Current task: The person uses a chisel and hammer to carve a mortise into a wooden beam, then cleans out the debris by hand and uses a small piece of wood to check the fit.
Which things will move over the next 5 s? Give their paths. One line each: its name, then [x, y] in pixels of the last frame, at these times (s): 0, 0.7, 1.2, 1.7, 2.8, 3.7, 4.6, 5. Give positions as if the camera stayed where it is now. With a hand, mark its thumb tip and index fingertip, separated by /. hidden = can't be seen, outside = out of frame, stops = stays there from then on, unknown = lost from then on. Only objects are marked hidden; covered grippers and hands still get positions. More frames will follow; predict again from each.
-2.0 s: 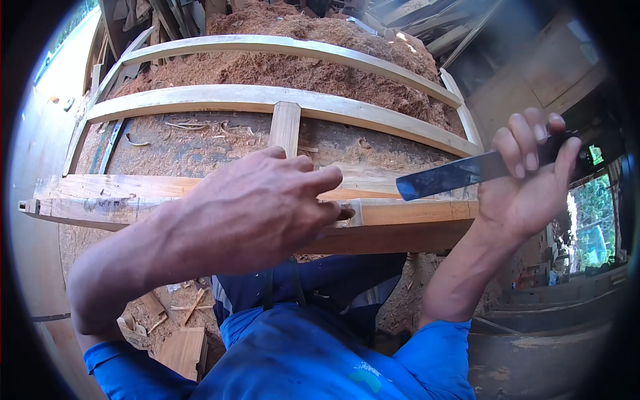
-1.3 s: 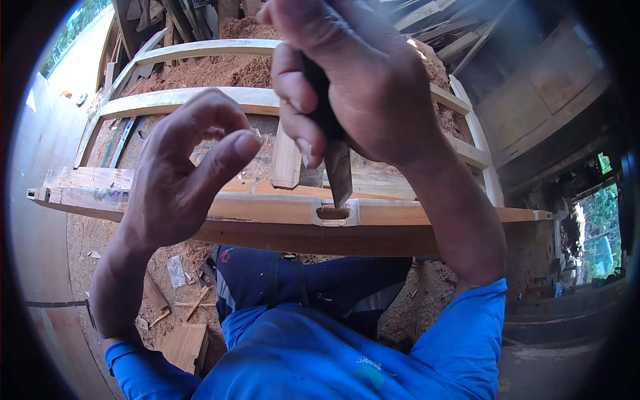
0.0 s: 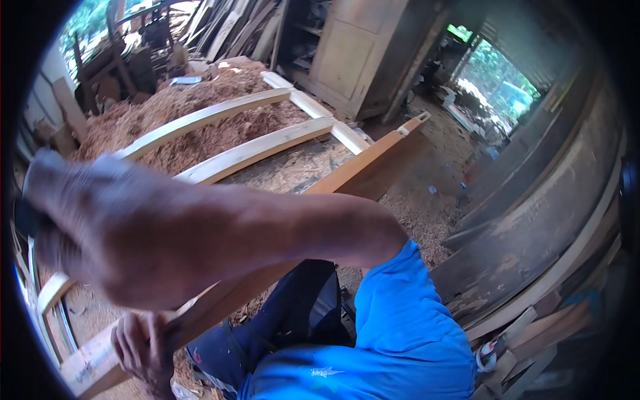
flat steel chisel: [30, 220] [414, 145] [401, 144] [397, 148] [390, 163] [384, 156] stops
right hand: [71, 253]/[71, 213] [451, 112]/[432, 101] [425, 106]/[414, 103] [416, 112]/[409, 111] [408, 126]/[405, 124] [407, 119]/[401, 116] [405, 117]/[398, 114] [411, 113]/[403, 114]

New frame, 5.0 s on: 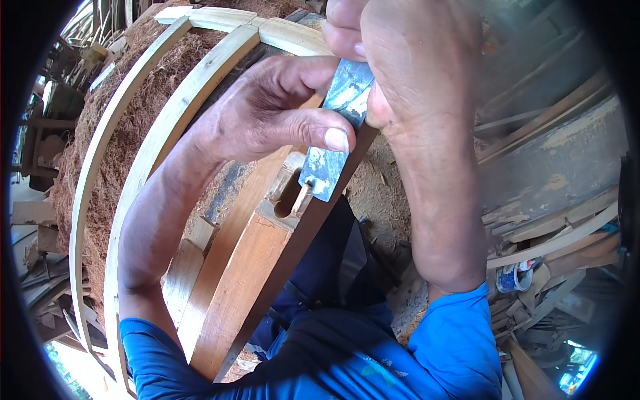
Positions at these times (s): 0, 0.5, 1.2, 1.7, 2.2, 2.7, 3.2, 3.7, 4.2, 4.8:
flat steel chisel: [350, 90] [359, 107] [441, 94] hidden [51, 113] [612, 159] [496, 199] [450, 196] [409, 213] [527, 114]
long wooden beam with mortises: [288, 220] [288, 220] [288, 220] [288, 220] [288, 220] [288, 220] [288, 220] [288, 220] [288, 220] [291, 207]
left hand: [347, 146]/[373, 116] [340, 169]/[302, 121] [207, 67]/[355, 101] [315, 102]/[353, 111] [324, 70]/[342, 110] [306, 208]/[293, 183] [275, 183]/[267, 180] [291, 191]/[281, 179] [274, 259]/[251, 256] [287, 256]/[295, 202]

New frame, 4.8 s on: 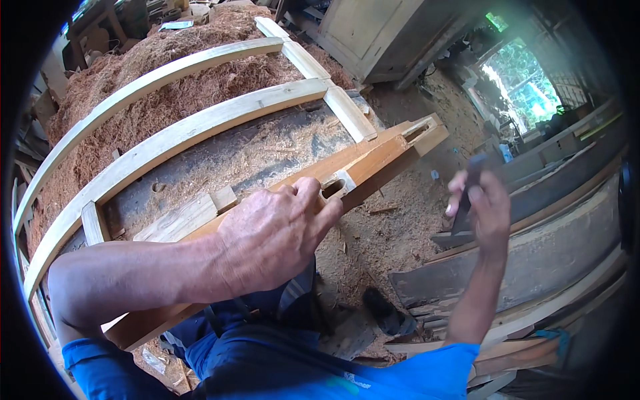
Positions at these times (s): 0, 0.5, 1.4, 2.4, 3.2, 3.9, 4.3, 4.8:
flat steel chisel: [466, 195] [418, 147] [409, 141] [404, 136] [398, 137] [435, 101] [407, 131] [397, 132]
left hand: [307, 229]/[324, 201] [300, 242]/[329, 206] [253, 279]/[258, 225] [300, 223]/[313, 182] [281, 250]/[269, 219] [402, 135]/[403, 122] [359, 164]/[357, 161] [357, 167]/[346, 161]
right hand: [477, 185]/[462, 181] [369, 174]/[368, 165] [372, 175]/[378, 175] [360, 161]/[369, 155] [349, 168]/[364, 159] [468, 96]/[476, 72] [476, 83]/[446, 58] [479, 77]/[435, 41]

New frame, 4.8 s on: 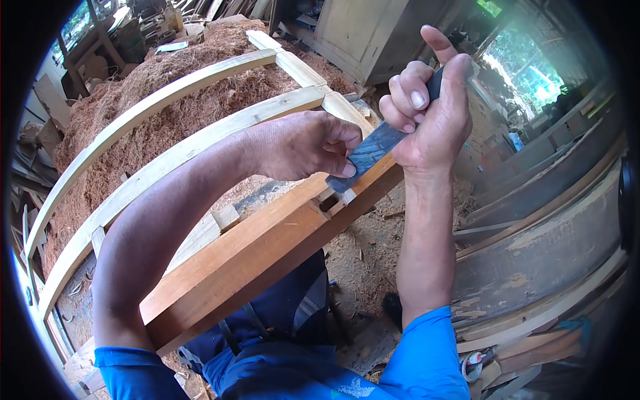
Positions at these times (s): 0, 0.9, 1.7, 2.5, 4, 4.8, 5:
flat steel chisel: [392, 133] [374, 142] [362, 160] [493, 221] hidden hidden hidden
left hand: [355, 175]/[344, 169] [350, 179]/[335, 170] [335, 203]/[320, 195] [318, 221]/[329, 220] [402, 181]/[378, 177] [407, 189]/[388, 188] [406, 179]/[390, 179]
right hand: [473, 61]/[421, 29] [422, 77]/[400, 77] [422, 86]/[395, 84] [549, 196]/[542, 182] [343, 216]/[338, 206] [406, 245]/[408, 211] [446, 288]/[452, 247]

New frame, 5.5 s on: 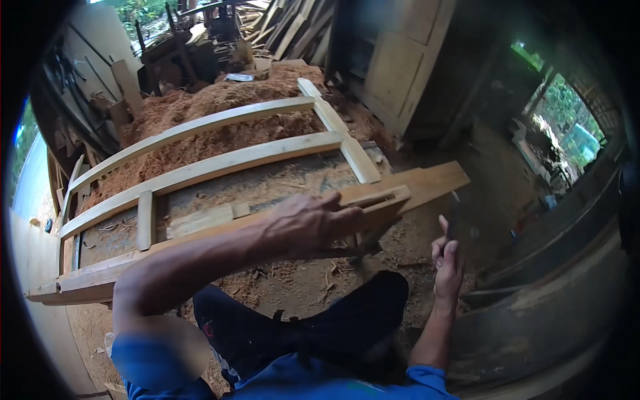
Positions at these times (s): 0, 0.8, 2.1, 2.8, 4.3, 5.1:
flat steel chisel: [451, 232] [445, 175] [427, 180] [425, 191] [420, 196] [418, 185]
claw hammer with dark handle: hidden hidden [467, 274] [493, 206] [500, 202] [513, 211]
left hand: [349, 236]/[356, 208] [448, 192]/[446, 177] [446, 185]/[433, 188] [445, 194]/[434, 194] [442, 199]/[425, 204] [438, 186]/[427, 191]
right hand: [449, 241]/[445, 221] [476, 178]/[477, 159] [473, 248]/[485, 238] [502, 178]/[491, 169] [503, 183]/[497, 167] [524, 184]/[518, 170]

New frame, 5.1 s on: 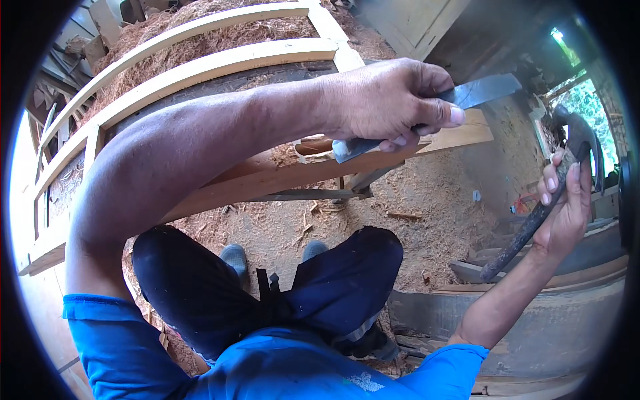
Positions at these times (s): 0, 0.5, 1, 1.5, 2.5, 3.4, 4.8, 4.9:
flat steel chisel: [430, 112] [409, 130] [416, 121] [404, 132] [383, 73] [213, 68] [431, 59] [459, 66]
claw hammer with dark handle: [552, 195] [524, 174] [530, 185] [512, 188] [525, 223] hidden [410, 273] [399, 280]
left hand: [465, 122]/[444, 127] [449, 125]/[428, 132] [453, 129]/[425, 131] [446, 142]/[423, 139] [432, 51]/[418, 57] [252, 38]/[247, 38] outside/[478, 6] [527, 26]/[496, 31]
right hand: [576, 166]/[569, 141] [542, 135]/[530, 111] [541, 143]/[532, 122] [540, 149]/[530, 125] [555, 187]/[551, 160] unknown

